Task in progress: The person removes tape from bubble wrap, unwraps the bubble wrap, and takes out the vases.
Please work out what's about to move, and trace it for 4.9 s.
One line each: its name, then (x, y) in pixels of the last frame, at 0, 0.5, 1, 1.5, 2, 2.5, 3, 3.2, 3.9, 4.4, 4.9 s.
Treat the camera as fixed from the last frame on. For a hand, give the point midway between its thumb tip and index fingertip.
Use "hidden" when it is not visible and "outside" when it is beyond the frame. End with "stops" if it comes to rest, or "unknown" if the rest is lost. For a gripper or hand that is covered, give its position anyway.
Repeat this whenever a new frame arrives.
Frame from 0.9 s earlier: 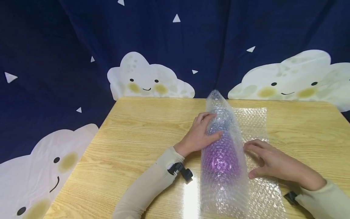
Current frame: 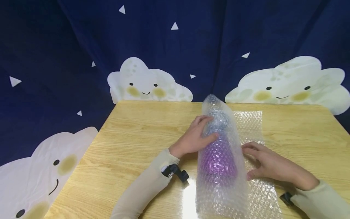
left hand: (217, 126) (222, 130) (228, 135) (234, 142) (234, 144) (233, 143) (232, 144) (232, 144) (229, 144) (227, 143) (224, 141)

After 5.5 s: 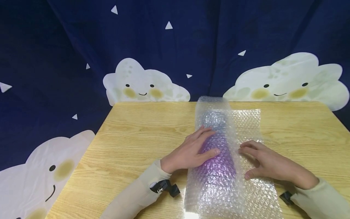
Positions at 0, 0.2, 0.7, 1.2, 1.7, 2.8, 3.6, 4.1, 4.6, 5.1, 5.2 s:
left hand: (219, 141) (217, 140) (213, 141) (210, 142) (208, 144) (203, 139) stops

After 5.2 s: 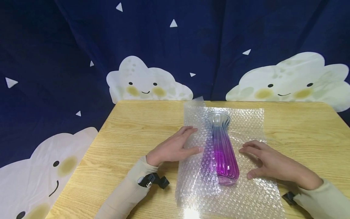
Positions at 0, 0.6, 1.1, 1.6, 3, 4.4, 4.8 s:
left hand: (201, 138) (199, 136) (196, 134) (196, 135) (198, 139) (191, 138) (190, 138)

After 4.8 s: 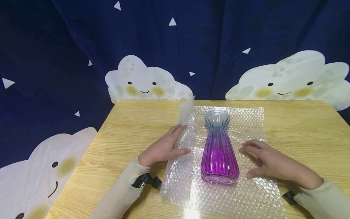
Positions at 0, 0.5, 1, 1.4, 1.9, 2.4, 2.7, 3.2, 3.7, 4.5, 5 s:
clear bubble wrap sheet: (218, 161) (217, 161) (217, 160) (216, 160) (216, 160) (215, 159) (215, 159) (214, 159) (213, 159) (212, 157) (211, 157)
left hand: (190, 137) (188, 137) (187, 136) (186, 134) (184, 133) (181, 133) (179, 132) (176, 131) (173, 131) (170, 133) (164, 136)

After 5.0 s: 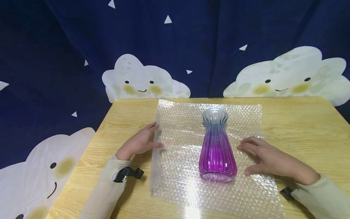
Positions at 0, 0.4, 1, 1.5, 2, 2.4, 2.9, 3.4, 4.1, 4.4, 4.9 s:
left hand: (162, 134) (159, 136) (153, 140) (151, 143) (151, 146) (151, 148) (152, 149) (156, 145) (168, 128) (174, 127) (179, 126)

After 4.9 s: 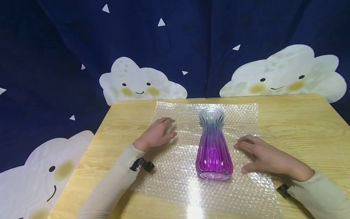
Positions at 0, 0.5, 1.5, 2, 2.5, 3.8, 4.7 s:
left hand: (177, 126) (182, 129) (182, 132) (181, 133) unknown

